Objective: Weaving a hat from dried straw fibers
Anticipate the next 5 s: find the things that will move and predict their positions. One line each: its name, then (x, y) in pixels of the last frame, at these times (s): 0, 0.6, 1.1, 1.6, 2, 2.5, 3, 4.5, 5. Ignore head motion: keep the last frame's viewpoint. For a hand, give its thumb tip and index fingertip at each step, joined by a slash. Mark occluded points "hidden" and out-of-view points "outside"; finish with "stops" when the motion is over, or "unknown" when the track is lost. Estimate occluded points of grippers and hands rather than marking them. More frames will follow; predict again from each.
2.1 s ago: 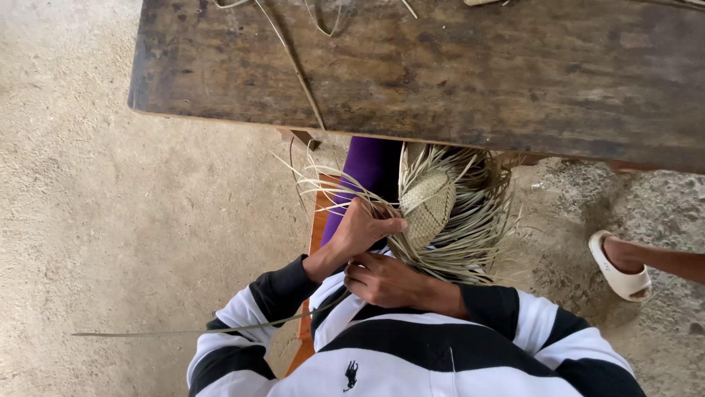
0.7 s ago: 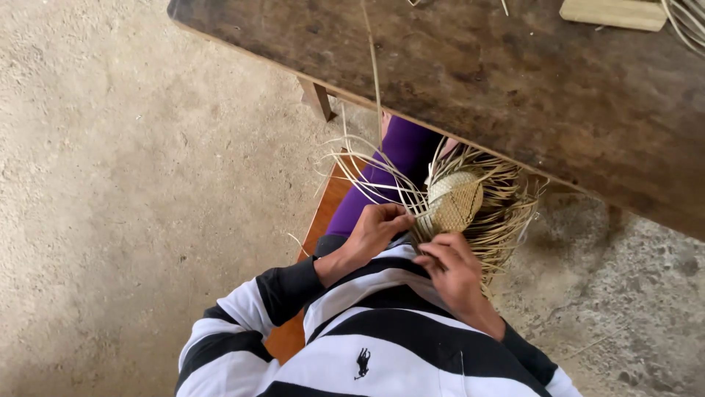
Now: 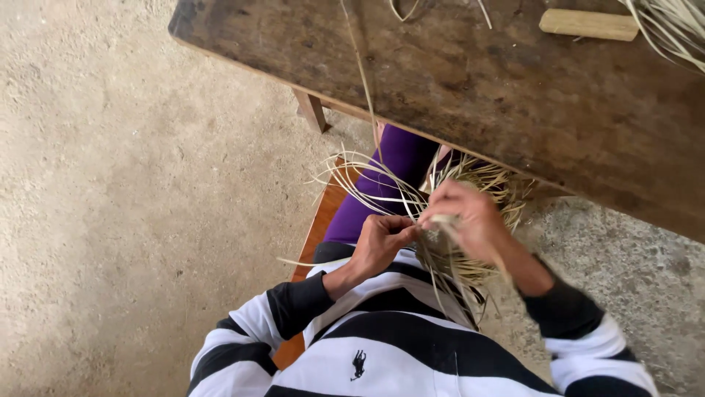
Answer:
left hand: (421, 229)/(422, 235) (420, 230)/(421, 233) (411, 228)/(415, 224) (415, 232)/(403, 218) (419, 226)/(423, 228) (426, 230)/(432, 226) (422, 227)/(424, 224) stops
right hand: (422, 223)/(421, 226) (419, 230)/(432, 223) (418, 228)/(423, 227) (420, 244)/(424, 247) (426, 243)/(428, 246) (441, 227)/(443, 228) (430, 220)/(437, 223) (413, 223)/(419, 214) (433, 235)/(426, 237)

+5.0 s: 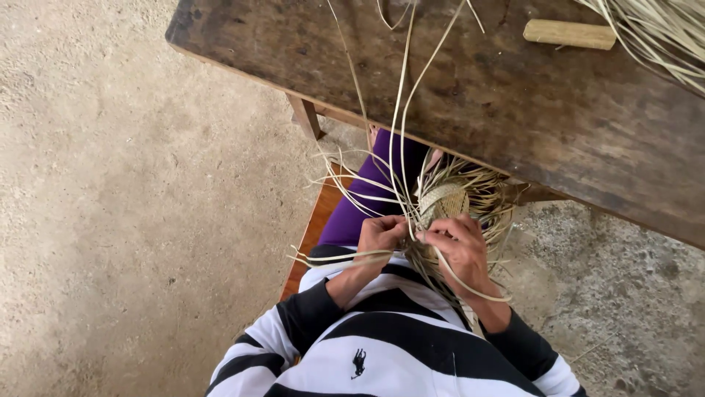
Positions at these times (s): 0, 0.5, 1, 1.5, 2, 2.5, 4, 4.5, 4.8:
partly woven straw hat: (444, 206) (443, 208) (447, 213) (451, 213) (446, 216) (449, 218) (447, 223) (435, 220) (435, 220)
left hand: (411, 225)/(414, 222) (416, 229)/(415, 234) (422, 226)/(425, 231) (424, 238)/(420, 238) (429, 237)/(425, 244) (427, 230)/(425, 240) (401, 198)/(409, 194) (232, 127)/(194, 130) (367, 237)/(379, 235)
right hand: (426, 236)/(420, 238) (413, 225)/(417, 221) (429, 241)/(423, 245) (427, 211)/(425, 221) (422, 211)/(422, 215) (421, 217)/(424, 224) (431, 281)/(431, 282) (498, 344)/(520, 354) (427, 299)/(447, 281)

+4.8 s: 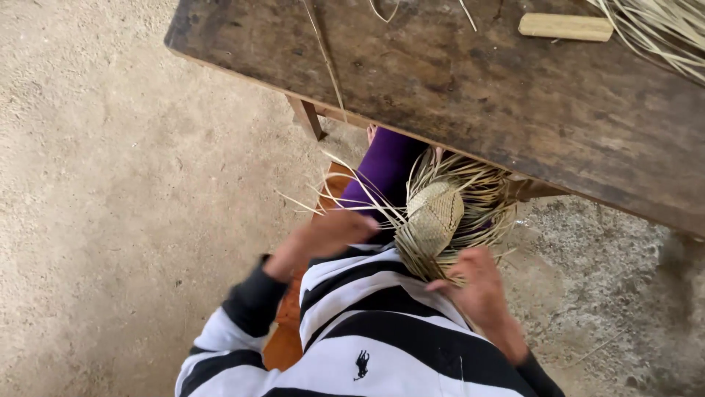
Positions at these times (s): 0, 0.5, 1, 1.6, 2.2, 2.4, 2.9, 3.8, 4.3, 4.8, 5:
partly woven straw hat: (434, 217) (441, 198) (430, 194) (434, 195) (433, 195) (438, 191) (436, 195) stops
left hand: (367, 232)/(379, 230) (411, 224)/(401, 245) (411, 215)/(403, 213) (411, 210)/(408, 216) (396, 195)/(398, 201) (388, 241)/(368, 233) (397, 205)/(389, 209) (391, 209)/(396, 216) (396, 214)/(398, 214) (395, 216)/(398, 214) (390, 216)/(396, 214)
right hand: (427, 293)/(447, 275) (405, 239)/(413, 248) (413, 233)/(413, 236) (407, 210)/(412, 212) (287, 319)/(269, 300) (374, 235)/(396, 222) (391, 232)/(401, 241) (432, 225)/(434, 208) (401, 203)/(399, 211) (385, 212)/(383, 209) (386, 209)/(389, 209)

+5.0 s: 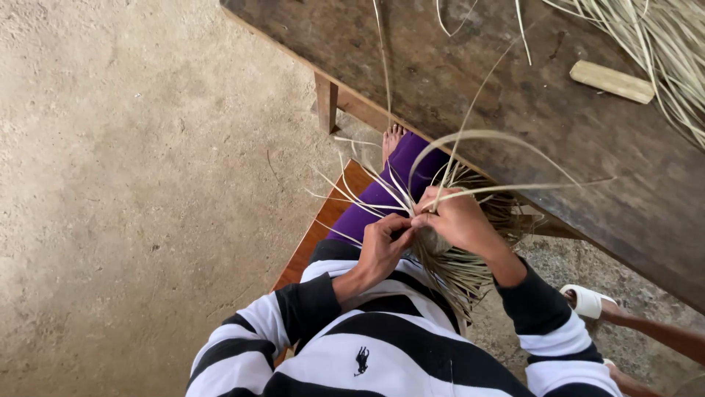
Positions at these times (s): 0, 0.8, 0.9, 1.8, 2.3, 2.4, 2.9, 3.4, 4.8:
left hand: (416, 227)/(421, 226) (415, 224)/(416, 227) (414, 227)/(410, 216) (408, 223)/(407, 227) (414, 233)/(415, 232) (413, 234)/(414, 234) (410, 235)/(414, 232) (405, 232)/(410, 231) (409, 247)/(418, 243)
right hand: (415, 220)/(417, 220) (422, 243)/(421, 243) (424, 241)/(421, 239) (398, 217)/(406, 214) (422, 240)/(414, 238) (424, 246)/(414, 240) (415, 235)/(418, 234) (405, 246)/(409, 247) (407, 228)/(414, 233)

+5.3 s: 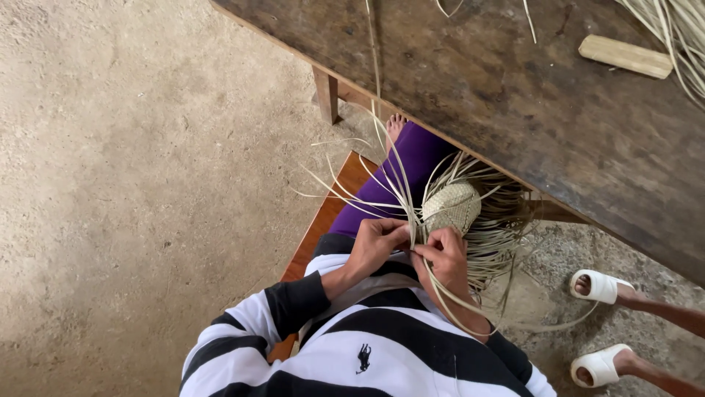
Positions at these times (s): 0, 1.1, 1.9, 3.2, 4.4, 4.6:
right hand: (413, 247)/(417, 252) (410, 218)/(420, 223) (423, 211)/(422, 220) (414, 220)/(418, 225) (408, 200)/(411, 208) (405, 201)/(404, 203)

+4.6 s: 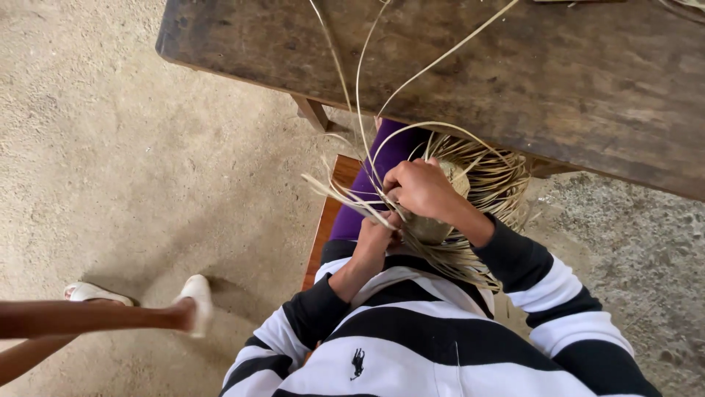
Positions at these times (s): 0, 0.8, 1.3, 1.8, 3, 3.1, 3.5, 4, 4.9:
partly woven straw hat: (437, 204) (439, 205) (442, 196) (439, 202) (442, 205) (440, 206) (454, 206) (443, 192) (454, 196)
left hand: (402, 213)/(406, 224) (424, 220)/(417, 226) (407, 219)/(408, 221) (402, 207)/(390, 203) (302, 136)/(296, 134) (220, 105)/(246, 119) (413, 247)/(410, 226) (428, 208)/(428, 227) (440, 223)/(440, 231)
right hand: (387, 195)/(386, 198) (361, 161)/(359, 165) (385, 268)/(402, 213) (465, 257)/(473, 238) (413, 258)/(427, 267) (412, 258)/(427, 268) (428, 266)/(436, 271) (413, 234)/(421, 241) (451, 212)/(456, 218)

